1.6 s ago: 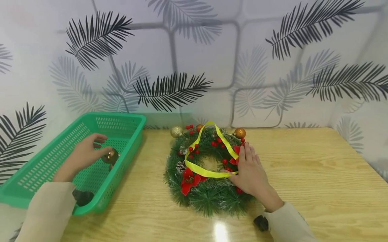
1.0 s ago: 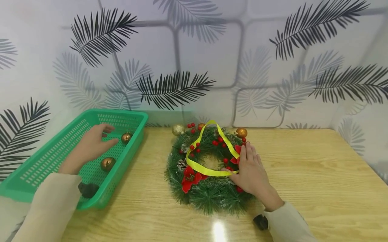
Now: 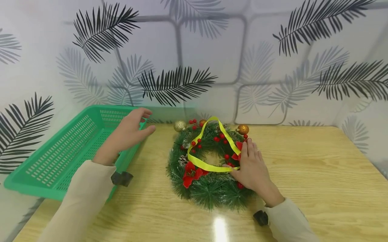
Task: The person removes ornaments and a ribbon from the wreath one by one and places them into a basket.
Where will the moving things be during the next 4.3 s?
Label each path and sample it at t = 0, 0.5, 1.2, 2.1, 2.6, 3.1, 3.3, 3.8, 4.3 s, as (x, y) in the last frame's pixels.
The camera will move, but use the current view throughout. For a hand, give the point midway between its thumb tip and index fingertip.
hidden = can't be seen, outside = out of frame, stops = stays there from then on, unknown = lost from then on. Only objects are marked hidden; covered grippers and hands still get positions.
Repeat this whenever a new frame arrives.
left hand: (159, 121) (171, 126) (175, 131) (175, 131) (173, 130) (172, 130) (173, 130) stops

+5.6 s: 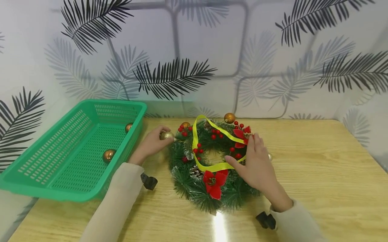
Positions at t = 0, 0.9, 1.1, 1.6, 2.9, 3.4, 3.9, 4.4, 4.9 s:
pale gold glitter ball ornament: (166, 136) (165, 133) (164, 134) (164, 132) (156, 131) (152, 129) (144, 127) (132, 123) (113, 122)
left hand: (175, 133) (173, 131) (173, 131) (171, 129) (168, 126) (165, 123) (158, 122) (146, 118) (129, 116)

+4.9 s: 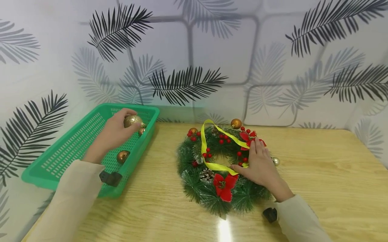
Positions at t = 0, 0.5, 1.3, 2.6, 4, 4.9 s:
pale gold glitter ball ornament: (132, 122) (123, 126) (108, 130) (122, 159) stops
left hand: (145, 118) (136, 121) (124, 125) (132, 131) (170, 132) (185, 137)

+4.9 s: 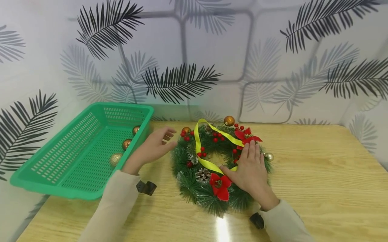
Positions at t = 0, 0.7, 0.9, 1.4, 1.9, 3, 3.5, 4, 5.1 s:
orange glitter ball ornament: (186, 131) (186, 131) (186, 131) (186, 131) (186, 131) (186, 131) (186, 131) (173, 150) (172, 139)
left hand: (179, 136) (178, 138) (176, 138) (176, 138) (177, 138) (175, 140) (177, 141) (182, 147) (181, 136)

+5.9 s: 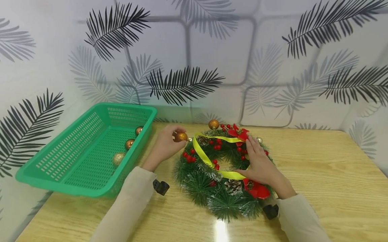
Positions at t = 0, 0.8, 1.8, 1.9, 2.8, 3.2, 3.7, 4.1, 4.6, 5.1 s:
orange glitter ball ornament: (181, 137) (163, 127) (131, 121) (127, 120) (127, 131) hidden hidden hidden hidden hidden
left hand: (188, 135) (172, 127) (142, 120) (138, 120) (136, 130) (137, 129) (141, 124) (146, 120) (166, 121) (180, 123)

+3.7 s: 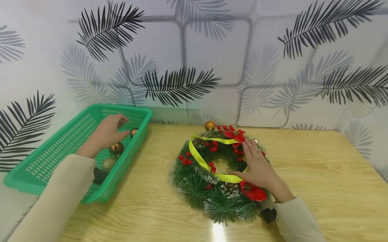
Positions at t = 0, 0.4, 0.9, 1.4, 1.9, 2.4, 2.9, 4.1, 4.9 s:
orange glitter ball ornament: (210, 126) (210, 126) (210, 126) (210, 126) (210, 126) (210, 126) (210, 126) (210, 126) (191, 133)
left hand: (136, 126) (141, 122) (161, 123) (176, 125) (181, 129) (185, 130) (187, 132) (191, 130) (195, 132)

